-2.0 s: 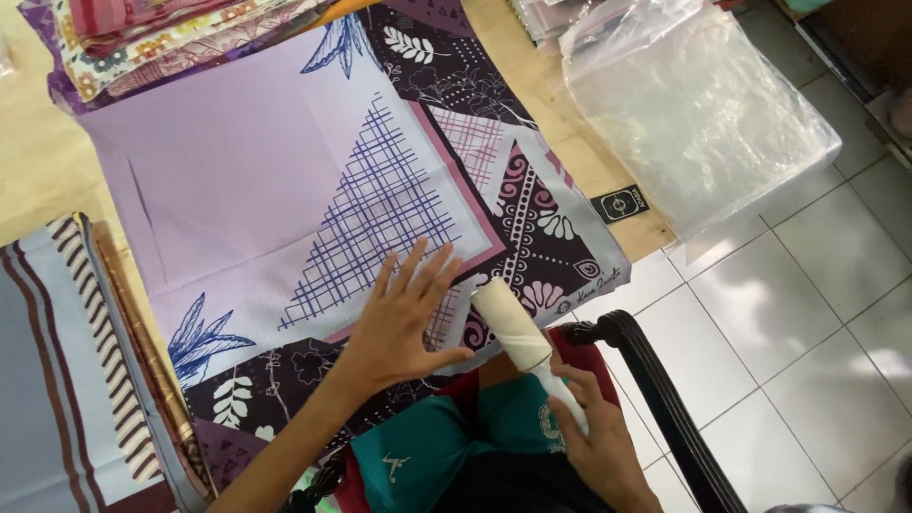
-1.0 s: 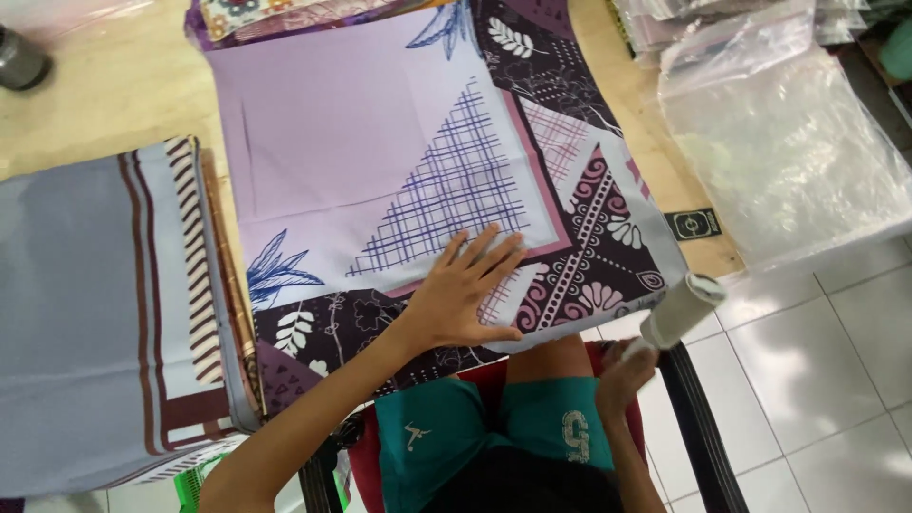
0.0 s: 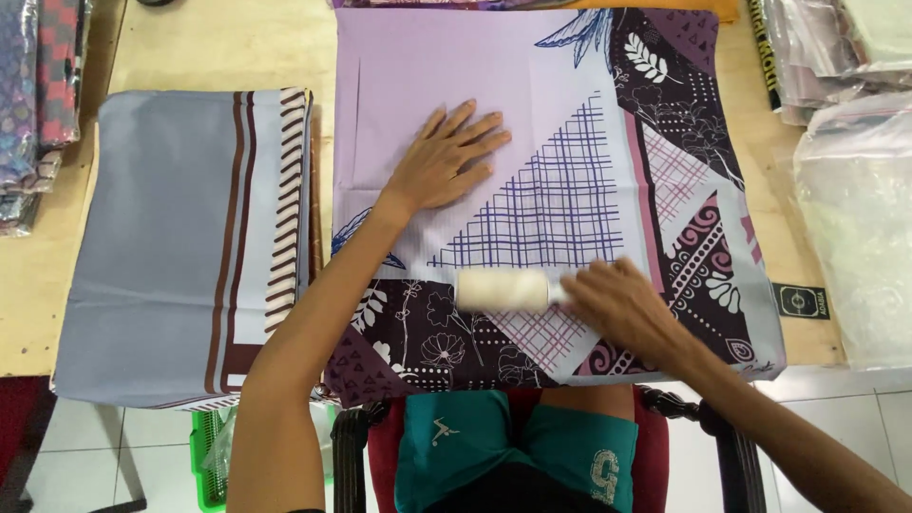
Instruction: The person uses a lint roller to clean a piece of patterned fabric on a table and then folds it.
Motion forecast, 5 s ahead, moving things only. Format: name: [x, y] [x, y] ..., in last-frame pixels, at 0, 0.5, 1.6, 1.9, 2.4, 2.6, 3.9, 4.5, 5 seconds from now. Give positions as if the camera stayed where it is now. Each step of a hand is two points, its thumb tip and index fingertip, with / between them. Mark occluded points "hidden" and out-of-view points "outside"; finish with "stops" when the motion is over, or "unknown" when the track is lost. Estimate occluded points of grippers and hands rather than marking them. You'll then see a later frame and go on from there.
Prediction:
white lint roller: [530, 291] [556, 266] [438, 282] [449, 390] [407, 328] [426, 413] [498, 342] [681, 340] [753, 340]
left hand: [491, 169]/[508, 138] [493, 167]/[511, 134] [397, 175]/[403, 135] [397, 171]/[403, 132] [398, 171]/[402, 133] [399, 175]/[402, 128] [449, 314]/[425, 252] [456, 312]/[429, 251] [539, 361]/[525, 293]
right hand: [567, 306]/[556, 286] [602, 281]/[595, 264] [480, 297]/[471, 275] [515, 388]/[479, 369] [444, 331]/[435, 315] [485, 403]/[453, 389] [524, 397]/[513, 380] [675, 400]/[677, 381] [749, 394]/[729, 384]

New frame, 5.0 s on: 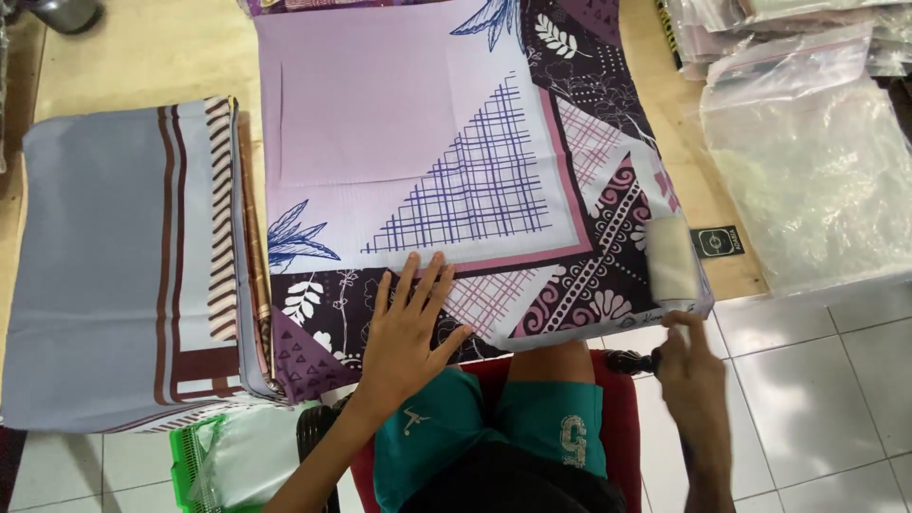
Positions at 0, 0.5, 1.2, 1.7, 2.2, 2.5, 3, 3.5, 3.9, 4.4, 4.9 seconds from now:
white lint roller: [674, 284] [586, 302] [525, 252] [553, 199] [622, 178] [655, 183] [516, 224] [646, 181] [522, 194] [449, 258] [398, 232]
left hand: [474, 327]/[454, 264] [474, 326]/[454, 263] [464, 313]/[453, 261] [492, 206]/[474, 151] [491, 207]/[473, 149] [487, 209]/[470, 152] [491, 210]/[470, 151] [481, 206]/[467, 154] [378, 160]/[386, 118] [352, 154]/[361, 121] [352, 147]/[353, 104]
right hand: [675, 335]/[659, 329] [604, 351]/[585, 350] [535, 309]/[537, 279] [565, 243]/[566, 226] [618, 227]/[630, 207] [648, 233]/[664, 219] [525, 271]/[538, 256] [641, 229]/[657, 216] [532, 246]/[543, 220] [492, 277]/[478, 258] [440, 251]/[426, 230]

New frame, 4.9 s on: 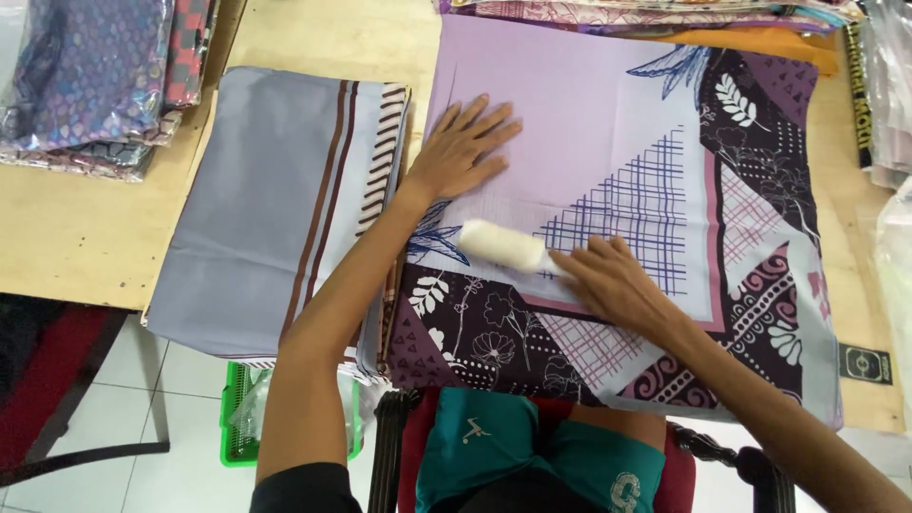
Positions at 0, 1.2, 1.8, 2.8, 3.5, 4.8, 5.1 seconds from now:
white lint roller: [524, 252] [470, 389] [474, 209] [463, 345] [540, 287] [623, 384] [812, 435]
left hand: [507, 160]/[521, 120] [509, 171]/[516, 118] [490, 332]/[463, 264] [460, 178]/[479, 144] [509, 183]/[518, 139] [493, 307]/[488, 257] [493, 307]/[487, 257]
right hand: [562, 283]/[551, 258] [540, 395]/[498, 375] [511, 233]/[500, 215] [521, 347]/[491, 343] [577, 296]/[560, 275] [624, 443]/[633, 429] [774, 474]/[806, 480]

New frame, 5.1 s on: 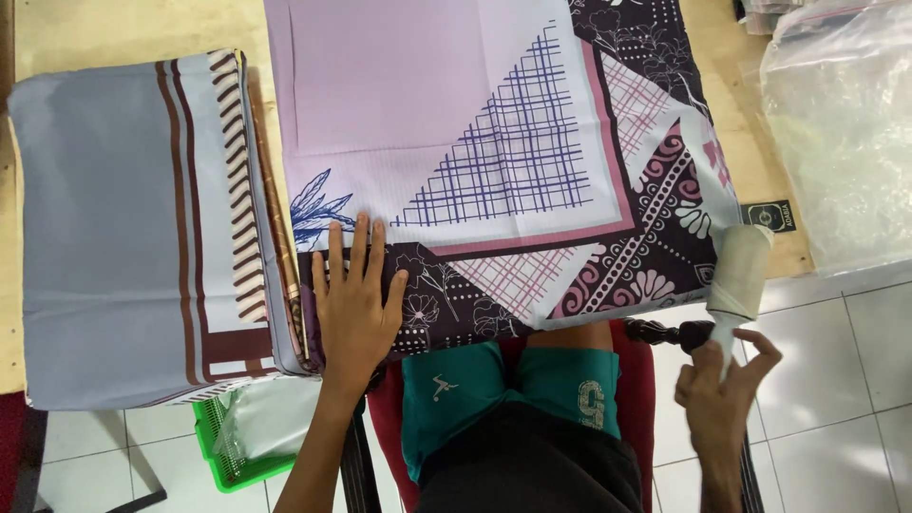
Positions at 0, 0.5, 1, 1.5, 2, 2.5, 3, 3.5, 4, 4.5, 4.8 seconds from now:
white lint roller: [732, 296] [494, 346] [732, 309] [476, 308] [702, 268] [433, 234] [503, 192] [744, 167] [662, 252] [816, 153] [757, 19]
left hand: [403, 270]/[380, 220] [408, 272]/[384, 224] [406, 274]/[381, 223] [426, 265]/[406, 213] [428, 265]/[405, 212] [381, 230]/[369, 180] [405, 205]/[373, 158] [406, 205]/[373, 159] [413, 218]/[377, 158] [405, 195]/[371, 146] [423, 98]/[404, 42]
right hand: [707, 342]/[734, 339] [512, 365]/[511, 340] [694, 346]/[693, 339] [497, 360]/[482, 359] [682, 322]/[676, 314] [464, 284]/[457, 251] [526, 245]/[520, 225] [748, 214]/[750, 193] [679, 312]/[682, 285] [798, 221]/[840, 197] [762, 72]/[783, 59]

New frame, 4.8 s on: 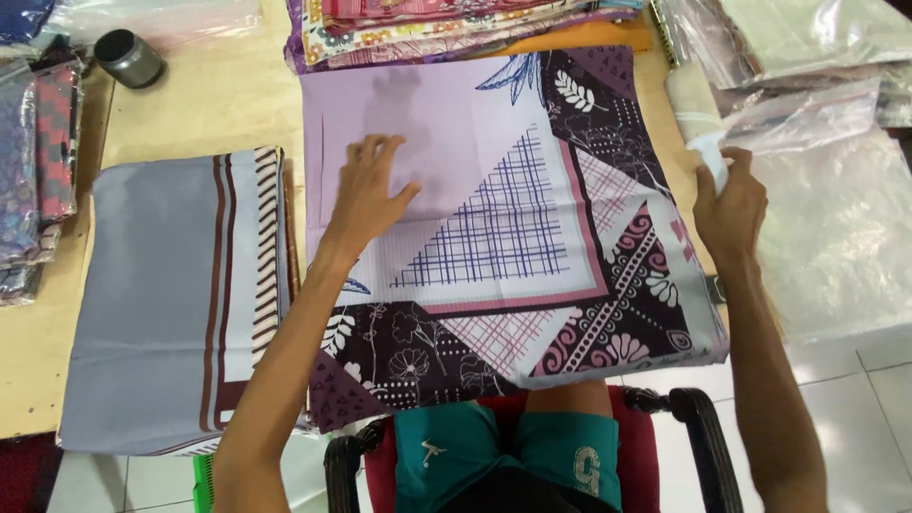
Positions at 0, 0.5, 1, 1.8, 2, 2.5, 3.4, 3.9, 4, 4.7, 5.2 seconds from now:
white lint roller: [700, 124] [672, 135] stops
purple patterned fabric: [487, 217] [487, 217] [483, 226] [504, 289] [513, 303] [516, 359] [507, 411] [492, 398] [488, 409] [634, 487] [552, 358]
left hand: [419, 185]/[405, 143] [470, 76]/[482, 44] [472, 94]/[476, 66] [437, 256]/[456, 242] [484, 289]/[502, 276] [505, 400]/[500, 377] outside outside outside outside [400, 328]/[374, 317]
right hand: [703, 166]/[720, 156] [664, 157]/[694, 125] [542, 80]/[536, 67] [505, 306]/[491, 290] [483, 371]/[477, 363] [442, 329]/[448, 353] outside outside outside outside/[843, 497] [725, 237]/[749, 222]

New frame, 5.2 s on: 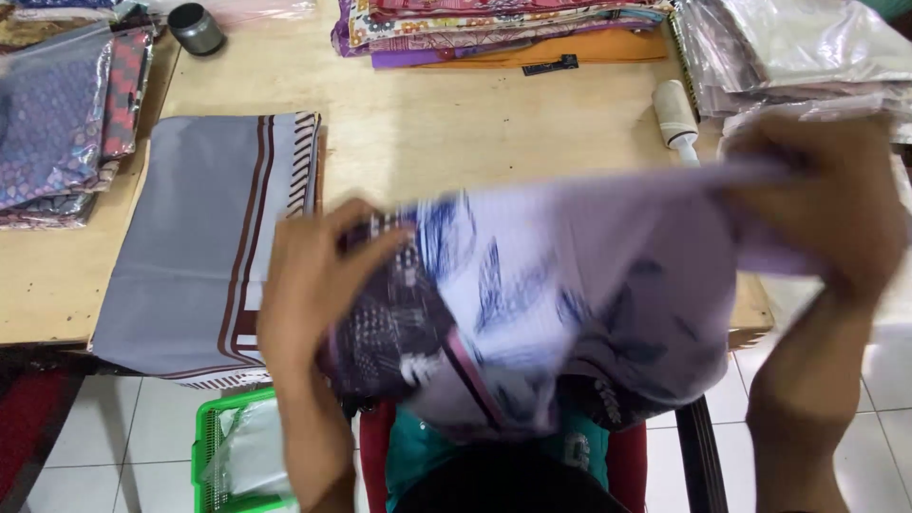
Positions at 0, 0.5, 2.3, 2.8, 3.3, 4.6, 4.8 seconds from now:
purple patterned fabric: [549, 292] [522, 225] [500, 187] [506, 243] [511, 302] [509, 251] [509, 251]
left hand: [415, 233]/[392, 230] [427, 101]/[391, 100] [284, 91]/[282, 80] unknown
right hand: [715, 192]/[738, 178] [563, 106]/[599, 99] [746, 87]/[731, 118] unknown

